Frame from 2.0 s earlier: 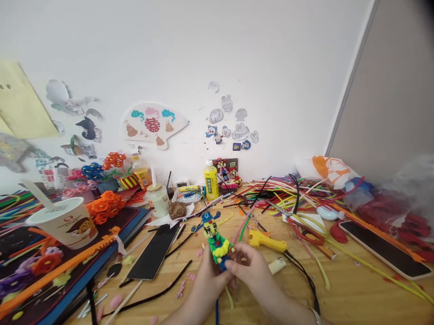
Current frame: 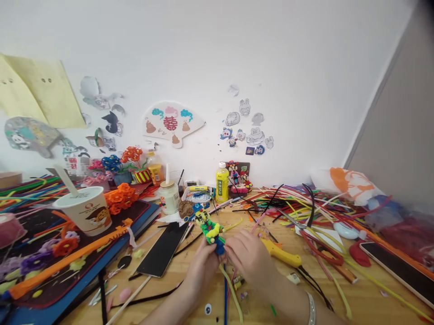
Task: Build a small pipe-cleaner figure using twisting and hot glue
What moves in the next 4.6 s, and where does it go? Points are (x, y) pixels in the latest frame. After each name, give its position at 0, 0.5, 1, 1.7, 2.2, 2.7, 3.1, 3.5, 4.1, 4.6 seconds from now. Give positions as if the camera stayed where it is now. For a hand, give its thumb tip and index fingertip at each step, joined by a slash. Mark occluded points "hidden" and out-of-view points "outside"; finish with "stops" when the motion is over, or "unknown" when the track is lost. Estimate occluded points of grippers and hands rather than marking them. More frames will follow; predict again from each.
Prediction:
green and yellow pipe-cleaner figure with blue hat: (211, 231) (213, 232) (212, 229) (210, 226) (206, 225) (196, 224) (203, 224) (207, 225) (209, 224) (203, 237)
short green pipe cleaner: (273, 310) (262, 317) (252, 314) (222, 248) (246, 224) (257, 226) (267, 227) stops
short yellow pipe cleaner: (234, 225) (234, 225) (234, 225) (234, 225) (234, 225) (225, 228) (220, 226) (216, 236) (216, 239) (228, 255)
left hand: (219, 243)/(218, 238) (222, 242)/(222, 238) (220, 240)/(222, 234) (218, 237)/(219, 240) (216, 236)/(215, 234) (210, 234)/(205, 233) (212, 234)/(210, 228) (213, 234)/(213, 228) (214, 233)/(216, 229) (228, 245)/(223, 249)
right hand: (227, 244)/(225, 249) (224, 251)/(221, 255) (225, 258)/(218, 252) (229, 250)/(225, 253) (260, 224)/(256, 227) (226, 227)/(226, 221) (227, 229)/(225, 230) (224, 240)/(219, 244) (223, 244)/(218, 247) (234, 258)/(228, 260)

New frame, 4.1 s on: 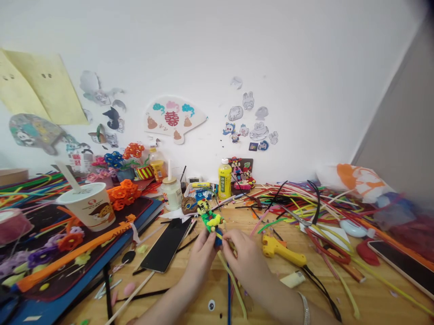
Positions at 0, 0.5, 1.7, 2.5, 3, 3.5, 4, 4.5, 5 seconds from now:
green and yellow pipe-cleaner figure with blue hat: (212, 221) (206, 234) (212, 232) (235, 251) (222, 238) (227, 244) (222, 238) (223, 242) (216, 237)
short yellow pipe cleaner: (220, 237) (232, 253) (237, 259) (249, 285) (246, 258) (244, 261) (246, 256) (248, 256) (241, 247)
left hand: (218, 230)/(219, 226) (232, 242)/(227, 246) (233, 248)/(228, 248) (250, 288)/(244, 280) (246, 259)/(235, 258) (247, 269)/(237, 269) (246, 256)/(238, 264) (241, 257)/(235, 264) (242, 250)/(234, 259)
right hand: (227, 241)/(221, 244) (237, 256)/(232, 257) (239, 263)/(235, 267) (244, 283)/(242, 285) (246, 255)/(243, 257) (244, 262)/(242, 267) (244, 254)/(244, 260) (244, 256)/(244, 264) (241, 254)/(238, 261)

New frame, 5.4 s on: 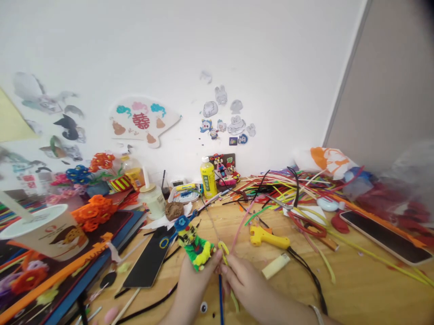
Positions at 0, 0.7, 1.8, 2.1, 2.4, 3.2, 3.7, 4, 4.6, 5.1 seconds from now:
green and yellow pipe-cleaner figure with blue hat: (195, 247) (207, 248) (193, 242) (195, 247) (197, 250) (198, 250) (200, 251) stops
short yellow pipe cleaner: (224, 248) (230, 254) (222, 239) (223, 240) (225, 242) (226, 242) (227, 244) (230, 246) (232, 249) (231, 250)
translucent yellow lighter: hidden hidden (238, 242) (237, 254) (240, 259) (239, 257) (243, 249) (243, 250) (242, 258) (242, 261)
left hand: (225, 251)/(216, 260) (232, 258)/(221, 264) (215, 246)/(210, 254) (214, 250)/(211, 252) (216, 253)/(213, 256) (216, 255)/(213, 256) (217, 257)/(215, 257) (220, 258)/(217, 258) stops
right hand: (222, 266)/(224, 283) (229, 242)/(233, 253) (235, 239)/(242, 255) (235, 244)/(245, 262) (239, 248)/(246, 264) (237, 246)/(241, 263) (241, 238)/(244, 254) (240, 239)/(243, 254) (236, 244)/(239, 264) (235, 249)/(237, 267)

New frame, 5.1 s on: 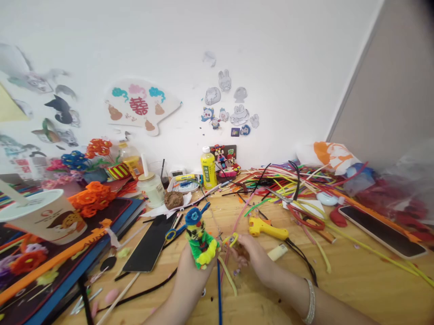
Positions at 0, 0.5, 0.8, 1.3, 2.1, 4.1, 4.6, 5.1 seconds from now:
right hand: (234, 239)/(236, 255) (239, 229)/(242, 250) (239, 232)/(240, 253) (234, 238)/(237, 256) (233, 238)/(238, 257) (231, 241)/(230, 259) (235, 235)/(235, 257) (237, 232)/(240, 253)

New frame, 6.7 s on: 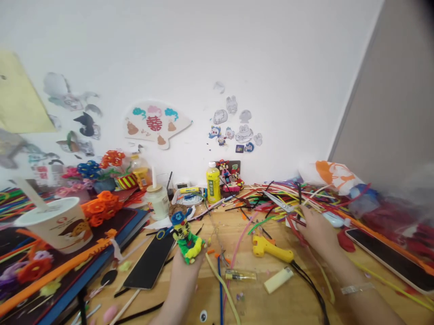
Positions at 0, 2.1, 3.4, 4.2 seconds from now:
green and yellow pipe-cleaner figure with blue hat: (188, 241) (206, 247) (210, 250) (202, 244)
red-handled scissors: (293, 213) (246, 265) (252, 266) (250, 255)
left hand: (210, 242)/(203, 244) (203, 249)/(206, 252) (208, 254)/(209, 254) (205, 248)/(206, 244)
right hand: (300, 220)/(299, 208) (255, 267)/(246, 257) (248, 282)/(248, 257) (257, 257)/(251, 250)

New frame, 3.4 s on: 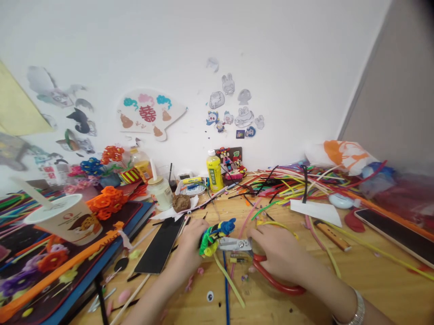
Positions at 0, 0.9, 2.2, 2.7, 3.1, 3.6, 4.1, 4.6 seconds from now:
green and yellow pipe-cleaner figure with blue hat: (213, 237) (205, 232) (208, 226) (203, 223) (209, 225) (215, 228) (219, 234) (218, 232)
red-handled scissors: (254, 253) (252, 241) (303, 221) stops
left hand: (212, 241)/(213, 241) (208, 236)/(209, 232) (215, 243)/(213, 240) (211, 226)/(213, 228) (217, 229)/(216, 225) (230, 244)/(224, 229) (235, 248)/(228, 235) (231, 243)/(226, 231)
right hand: (252, 266)/(251, 242) (260, 241)/(255, 235) (244, 240)/(238, 239) (245, 239)/(237, 242) (239, 240)/(240, 248) (233, 242)/(236, 249) (237, 245)/(239, 250) (236, 248)/(231, 247)

